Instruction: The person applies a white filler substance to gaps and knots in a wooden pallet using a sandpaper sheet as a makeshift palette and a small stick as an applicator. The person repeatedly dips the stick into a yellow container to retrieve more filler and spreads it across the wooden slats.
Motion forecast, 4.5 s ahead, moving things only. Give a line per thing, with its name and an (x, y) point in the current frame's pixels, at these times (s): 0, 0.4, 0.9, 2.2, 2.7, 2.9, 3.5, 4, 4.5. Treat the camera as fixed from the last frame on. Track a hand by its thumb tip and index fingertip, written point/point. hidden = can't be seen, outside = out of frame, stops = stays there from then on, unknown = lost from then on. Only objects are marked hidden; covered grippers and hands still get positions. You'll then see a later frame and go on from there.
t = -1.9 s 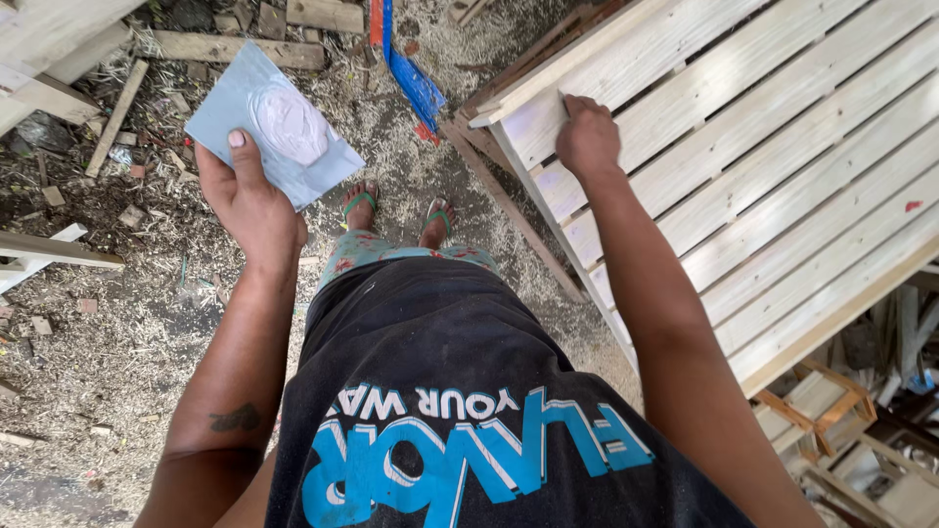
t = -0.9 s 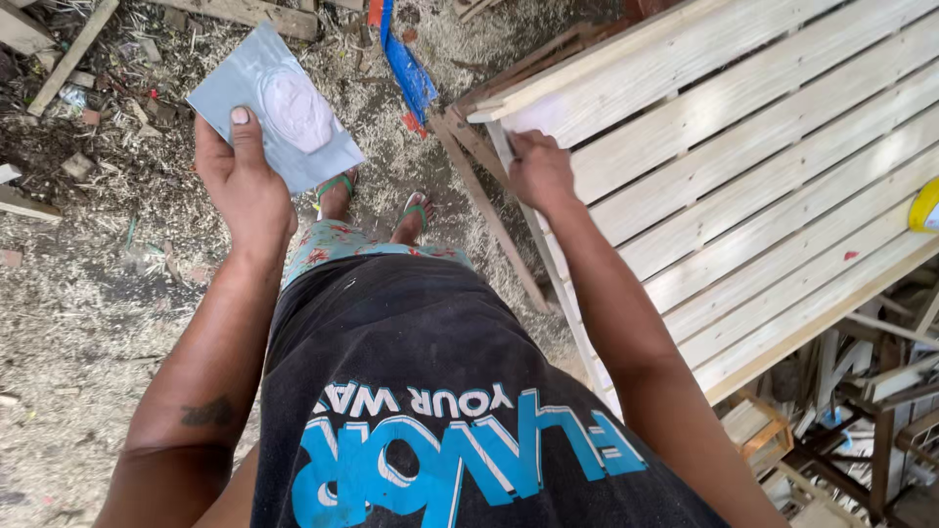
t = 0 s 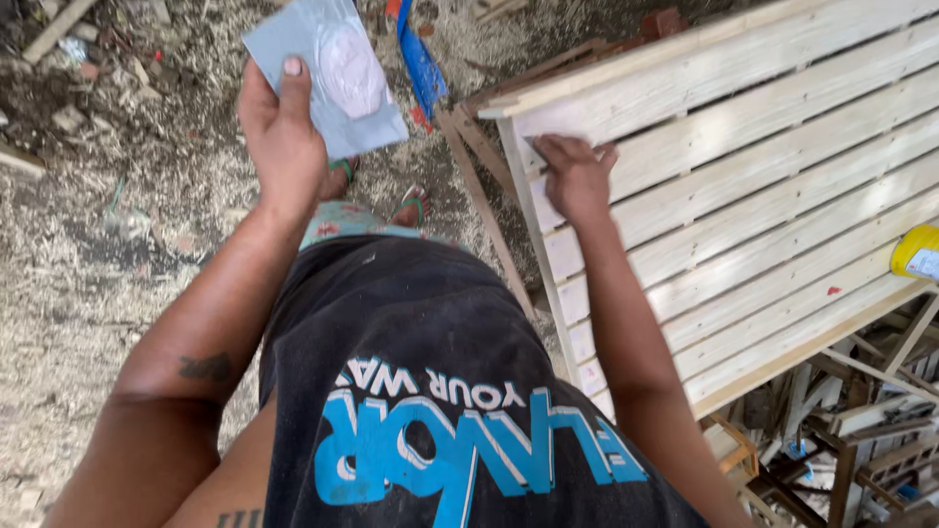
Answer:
large metal sheet with filler blob: (327, 73) (331, 104) (354, 117) (604, 118) (598, 268) (664, 245) (838, 168) outside outside
small metal scraper blade: (540, 148) (564, 154) (537, 140) (538, 215) (704, 247) (724, 247) (782, 249) (723, 95) (693, 72)
left hand: (294, 63)/(298, 39) (295, 91)/(290, 59) (320, 112)/(319, 83) (570, 90)/(592, 69) (618, 234)/(630, 213) (677, 191)/(702, 184) (853, 152)/(853, 136) outside outside
right hand: (558, 165)/(537, 144) (559, 190)/(538, 163) (542, 156)/(546, 128) (532, 250)/(557, 215) (729, 268)/(741, 231) (620, 250)/(629, 233) (750, 266)/(776, 234) (715, 115)/(716, 95) (683, 84)/(685, 54)

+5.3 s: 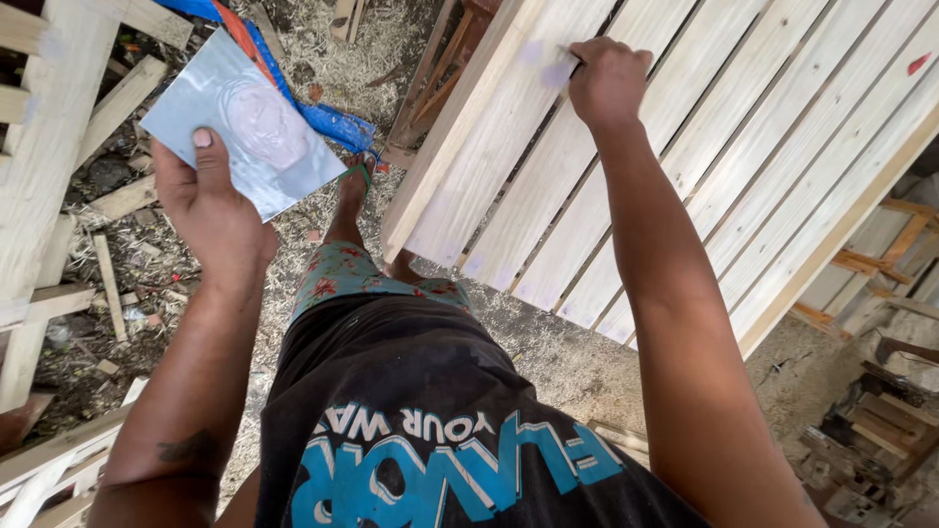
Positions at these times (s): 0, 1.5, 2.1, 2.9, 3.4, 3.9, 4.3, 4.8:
large metal sheet with filler blob: (244, 126) (467, 142) (313, 109) (406, 264) (425, 344) (567, 312) (591, 316) (613, 277)
small metal scraper blade: (575, 56) (614, 130) (601, 107) (656, 164) (627, 136) (647, 318) (674, 379) (589, 317)
left hand: (200, 136)/(196, 110) (446, 124)/(437, 87) (273, 102)/(269, 85) (377, 278)/(362, 252) (406, 367)/(388, 339) (543, 331)/(532, 296) (581, 317)/(581, 277) (595, 294)/(589, 251)
right hand: (592, 74)/(570, 56) (632, 153)/(616, 131) (621, 114)/(610, 94) (639, 178)/(631, 158) (638, 148)/(628, 131) (639, 337)/(651, 307) (673, 382)/(668, 384) (608, 328)/(589, 317)

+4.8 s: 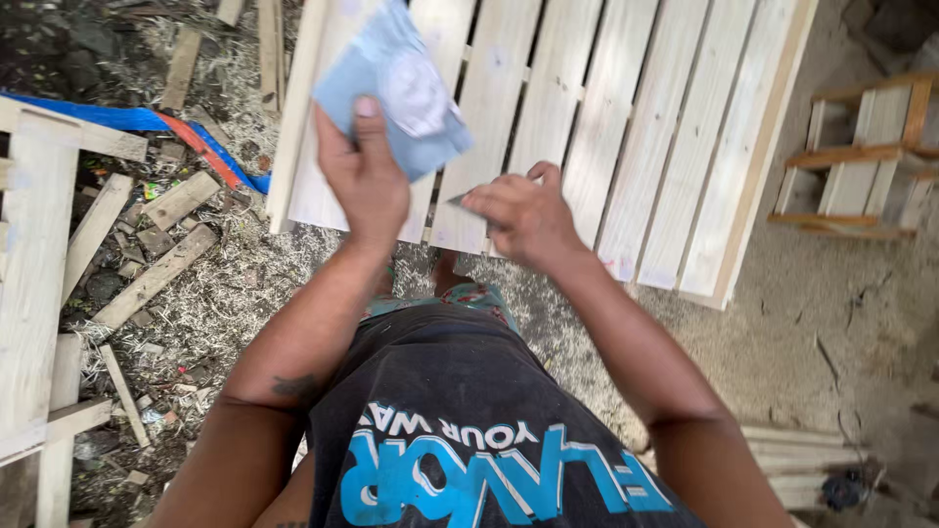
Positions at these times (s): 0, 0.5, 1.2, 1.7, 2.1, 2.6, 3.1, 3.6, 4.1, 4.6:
large metal sheet with filler blob: (390, 92) (398, 111) (431, 105) (477, 121) (510, 165) (621, 201) (640, 151) (604, 191) (576, 216) (585, 208)
small metal scraper blade: (469, 204) (570, 72) (633, 75) (632, 125) (568, 191) (678, 227) (679, 113) (666, 108) (658, 144) (695, 134)
left hand: (364, 105)/(358, 77) (375, 115)/(359, 104) (423, 108)/(400, 107) (463, 125)/(445, 112) (495, 186)/(474, 155) (612, 203)/(608, 180) (632, 147)/(618, 132) (594, 186)/(577, 171) (566, 215)/(554, 198) (575, 203)/(566, 186)
right hand: (497, 211)/(469, 203) (575, 101)/(559, 85) (633, 95)/(625, 101) (635, 138)/(617, 125) (568, 217)/(563, 179) (670, 250)/(656, 237) (695, 119)/(677, 111) (681, 115)/(661, 106) (678, 152)/(657, 140) (712, 148)/(696, 129)

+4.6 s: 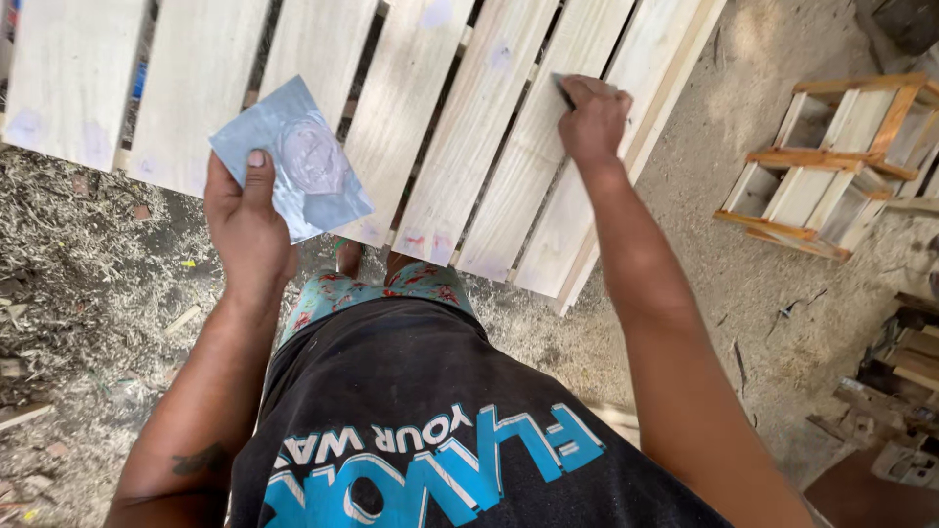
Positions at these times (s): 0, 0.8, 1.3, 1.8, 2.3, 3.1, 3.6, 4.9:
large metal sheet with filler blob: (291, 161) (246, 164) (334, 239) (383, 287) (456, 218) (369, 77) (312, 69) (315, 55)
small metal scraper blade: (565, 91) (525, 153) (415, 281) (484, 278) (555, 276) (629, 159) hidden (666, 75)
left hand: (260, 151)/(259, 124) (195, 168)/(181, 123) (295, 260)/(289, 214) (367, 286)/(392, 235) (442, 197)/(456, 164) (356, 51)/(372, 26) (297, 39)/(314, 27) (297, 43)/(324, 25)
right hand: (582, 114)/(567, 85) (532, 169)/(517, 149) (424, 308)/(409, 271) (443, 226)/(444, 167) (561, 293)/(541, 286) (639, 159)/(631, 148) (597, 118)/(614, 110) (663, 96)/(658, 73)

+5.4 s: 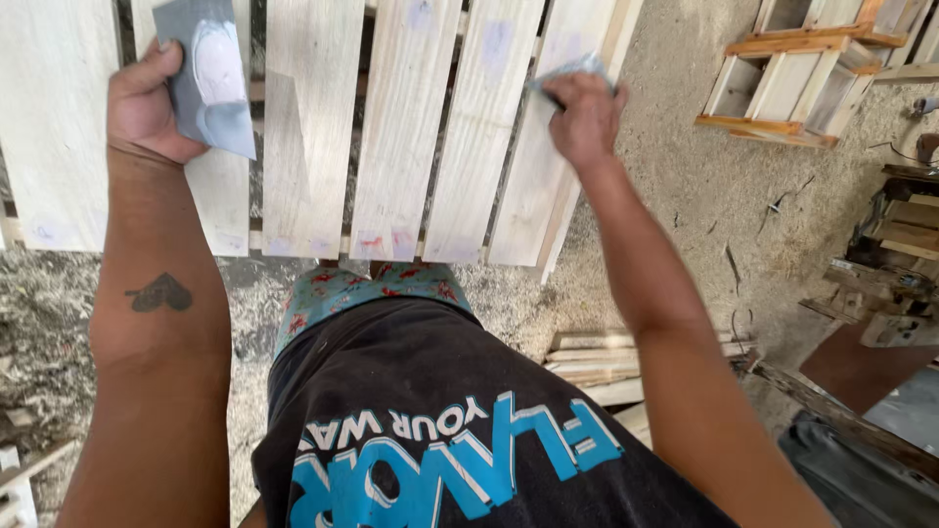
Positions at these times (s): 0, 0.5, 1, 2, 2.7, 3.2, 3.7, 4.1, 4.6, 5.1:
large metal sheet with filler blob: (205, 73) (333, 111) (460, 255) (442, 266) (424, 408) (548, 346) (662, 337) (693, 325) (686, 287) (733, 310)
small metal scraper blade: (566, 79) (562, 201) (534, 307) (612, 66) (595, 18) (534, 127) outside (522, 149) (614, 47) (580, 107)
left hand: (171, 47)/(198, 23) (301, 99)/(293, 46) (422, 257)/(433, 205) (430, 286)/(395, 265) (421, 430)/(399, 427) (559, 368)/(533, 375) (684, 352)/(663, 363) (710, 344)/(684, 356) (698, 315)/(668, 326) (742, 321)/(723, 327)
right hand: (564, 102)/(549, 88) (570, 212)/(558, 176) (529, 306)/(530, 277) (622, 88)/(592, 100) (626, 54)/(611, 76) (578, 102)/(561, 137) outside (538, 140)/(536, 154) (621, 28)/(611, 63) (693, 184)/(683, 216)

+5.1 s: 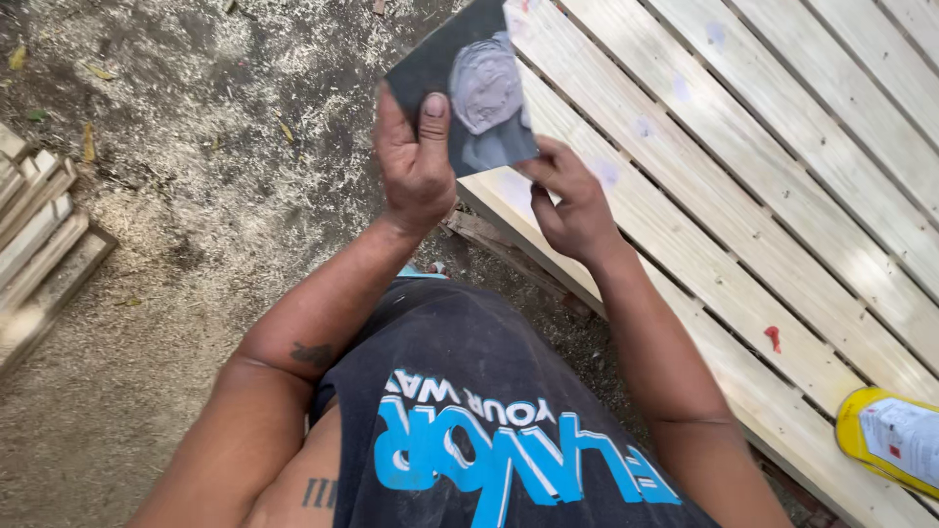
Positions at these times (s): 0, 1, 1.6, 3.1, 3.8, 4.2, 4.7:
large metal sheet with filler blob: (467, 88) (329, 115) (296, 184) (256, 128) (232, 29) (260, 15) outside
small metal scraper blade: (548, 208) (486, 131) (521, 174) (467, 136) (467, 121) (522, 172) (533, 84)
left hand: (435, 100)/(441, 76) (285, 88)/(295, 93) (251, 170)/(262, 165) (223, 119)/(227, 95) (197, 12)/outside outside outside
right hand: (535, 187)/(525, 151) (490, 152)/(471, 153) (547, 169)/(521, 175) (471, 160)/(447, 145) (470, 149)/(445, 130) (521, 204)/(495, 192) (514, 115)/(549, 64)

